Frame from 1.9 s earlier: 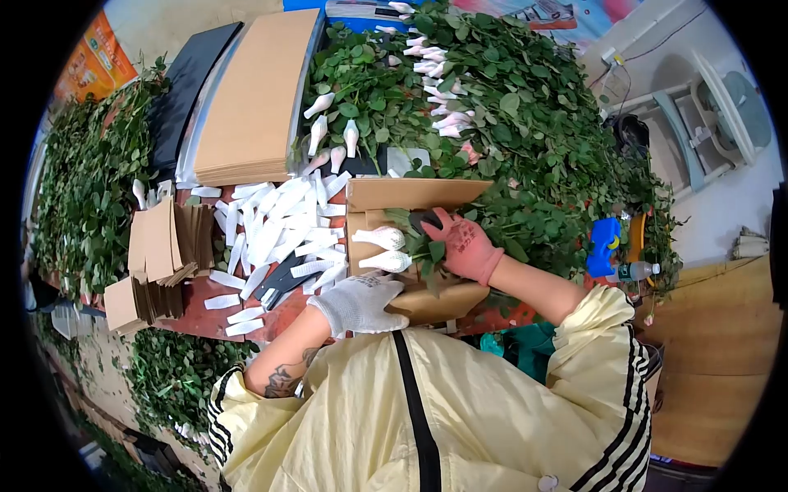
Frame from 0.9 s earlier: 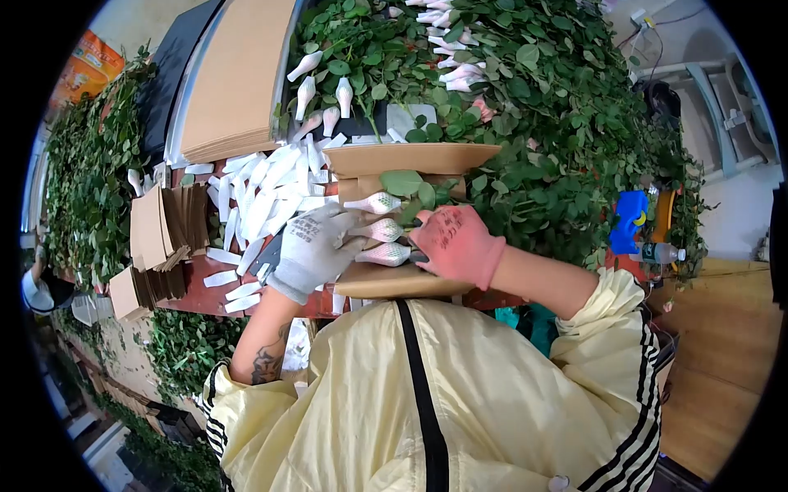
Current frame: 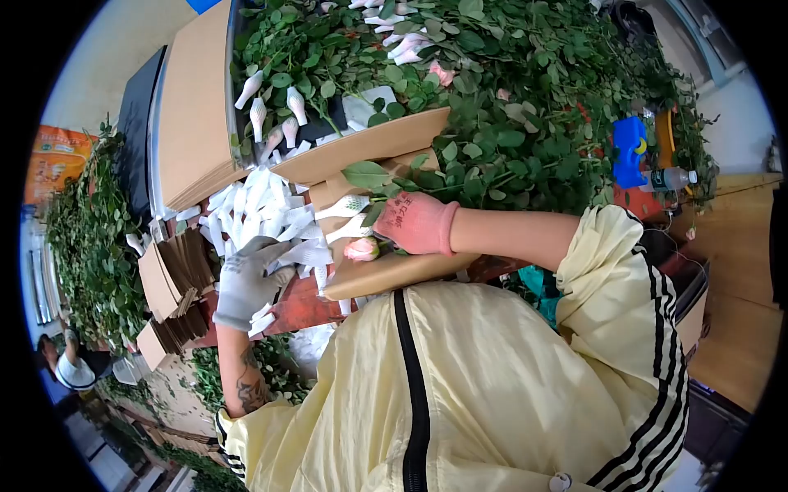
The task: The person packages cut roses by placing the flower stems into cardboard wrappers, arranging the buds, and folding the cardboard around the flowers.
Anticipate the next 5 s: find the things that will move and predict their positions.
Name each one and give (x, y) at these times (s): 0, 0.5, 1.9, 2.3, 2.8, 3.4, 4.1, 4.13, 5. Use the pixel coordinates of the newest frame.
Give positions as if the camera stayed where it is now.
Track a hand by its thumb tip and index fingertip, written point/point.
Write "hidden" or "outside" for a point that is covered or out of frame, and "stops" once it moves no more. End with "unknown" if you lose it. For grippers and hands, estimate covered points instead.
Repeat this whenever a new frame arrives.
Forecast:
small bunch of pink roses: (384, 228) (386, 230) (390, 223) (387, 231) (388, 232) (395, 237) (398, 230) (400, 230) (395, 244)
leafy pink rose stems: hidden hidden hidden hidden hidden hidden (433, 19) (436, 14) (393, 201)
white mesh bud sleeve: hidden hidden hidden hidden hidden hidden (383, 18) (383, 12) (332, 215)
left hand: (291, 270)/(291, 250) (363, 287)/(360, 265) (361, 262)/(365, 245) (347, 244)/(345, 222) (309, 229)/(305, 220) (357, 237)/(359, 219) (359, 239)/(362, 220) (359, 239)/(362, 220) (369, 252)/(362, 219)
right hand: (397, 235)/(392, 227) (398, 231)/(395, 217) (388, 207)/(379, 187) (395, 208)/(381, 198) (395, 203)/(378, 193) (402, 198)/(388, 172) (451, 17)/(447, 12) (455, 13)/(451, 8) (430, 165)/(438, 174)

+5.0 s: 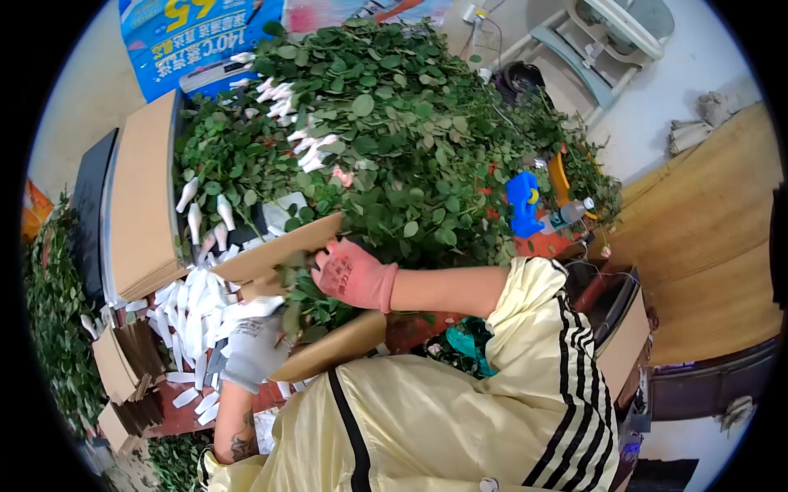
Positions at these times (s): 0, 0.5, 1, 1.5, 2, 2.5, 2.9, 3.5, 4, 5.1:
leafy pink rose stems: (305, 290) (290, 284) (301, 288) (295, 286) (298, 286) (296, 287) (303, 287) stops
bunch of roses with netted buds: hidden hidden hidden hidden hidden hidden (345, 133) (346, 137) (356, 127) (352, 102)
white mesh bud sleeve: (261, 305) (256, 291) (271, 290) (264, 292) (250, 292) hidden hidden hidden hidden hidden
left hand: (294, 334)/(285, 308) (292, 334)/(282, 316) (285, 335)/(279, 313) (277, 325)/(273, 307) (229, 307)/(227, 297) (290, 333)/(286, 314) (288, 324)/(280, 293) stops
right hand: (331, 259)/(338, 265) (300, 283)/(288, 268) (312, 282)/(295, 275) (302, 280)/(285, 275) (302, 269)/(288, 266) (300, 276)/(290, 271) (319, 176)/(309, 165) (351, 137)/(344, 130) (369, 116)/(369, 111) (373, 94)/(369, 89)

